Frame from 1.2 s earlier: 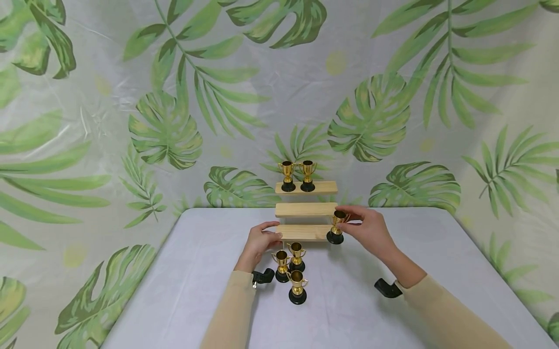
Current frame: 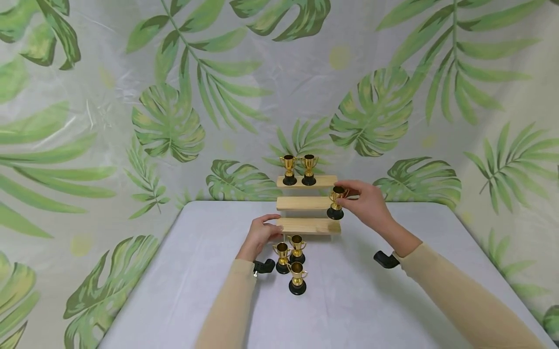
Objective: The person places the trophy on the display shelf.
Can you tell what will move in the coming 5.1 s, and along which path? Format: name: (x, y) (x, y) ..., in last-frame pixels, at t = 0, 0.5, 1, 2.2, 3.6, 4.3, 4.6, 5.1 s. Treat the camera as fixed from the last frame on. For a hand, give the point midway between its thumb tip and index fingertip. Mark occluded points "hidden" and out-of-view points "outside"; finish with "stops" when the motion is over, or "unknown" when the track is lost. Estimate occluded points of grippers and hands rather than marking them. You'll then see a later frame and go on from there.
small gold trophy with black base: (336, 203) (336, 195) (335, 184) (333, 171) stops
right hand: (338, 192) (337, 185) (336, 174) (334, 160) (330, 158) (335, 156) (340, 156) (344, 165)

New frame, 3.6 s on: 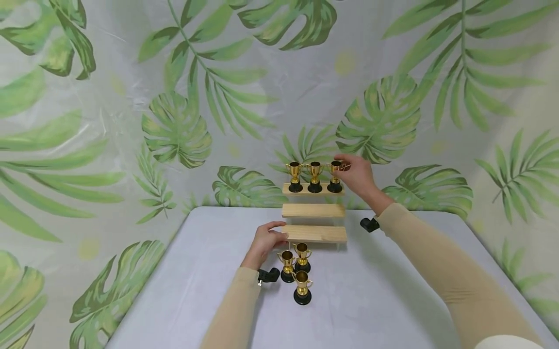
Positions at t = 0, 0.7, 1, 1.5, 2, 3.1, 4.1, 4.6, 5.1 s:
right hand: (336, 165) (341, 163) (346, 163) (350, 172) (345, 188) (319, 222) (304, 244) stops

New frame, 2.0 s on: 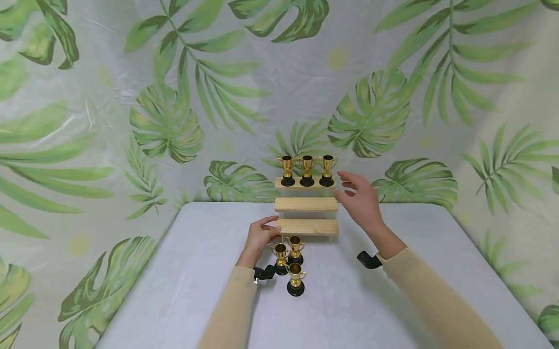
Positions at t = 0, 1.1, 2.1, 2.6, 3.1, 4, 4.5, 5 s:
right hand: (337, 181) (312, 216) (297, 238) stops

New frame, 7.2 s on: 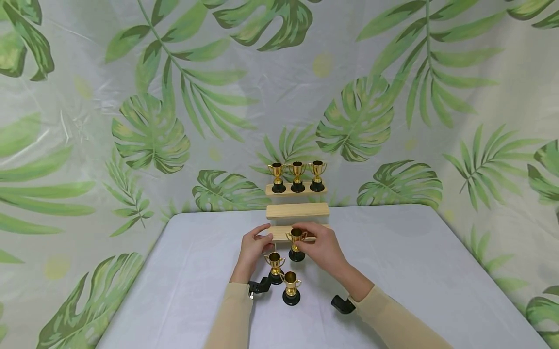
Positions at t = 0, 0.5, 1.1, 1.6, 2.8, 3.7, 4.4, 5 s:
small gold trophy with black base: (297, 244) (297, 239) (295, 238) (296, 231) (293, 216) (292, 206) (290, 200) (289, 200)
right hand: (297, 235) (297, 230) (295, 227) (297, 220) (294, 206) (293, 195) (290, 190) (289, 190)

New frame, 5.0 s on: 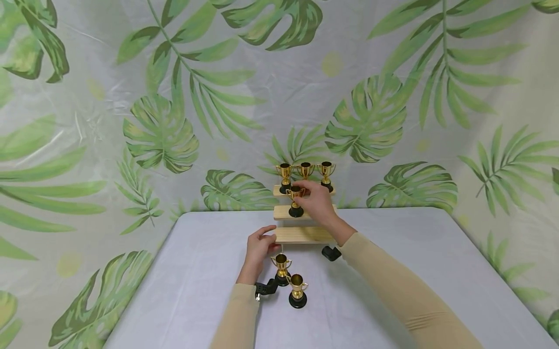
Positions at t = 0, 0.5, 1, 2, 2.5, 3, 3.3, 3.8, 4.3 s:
right hand: (297, 191) (297, 189) (297, 189) (312, 189) (314, 211) (313, 231) (312, 240) (306, 262) (298, 275)

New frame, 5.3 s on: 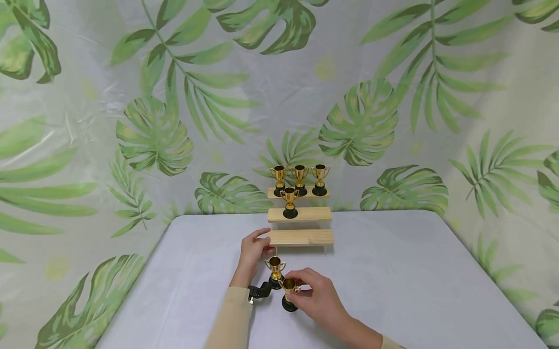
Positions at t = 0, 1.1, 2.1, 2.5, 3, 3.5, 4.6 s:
small gold trophy with black base: (289, 295) (290, 294) (291, 294) (291, 294) (296, 286) (305, 270) (314, 240)
right hand: (289, 285) (289, 284) (290, 284) (290, 284) (296, 276) (305, 262) (315, 232)

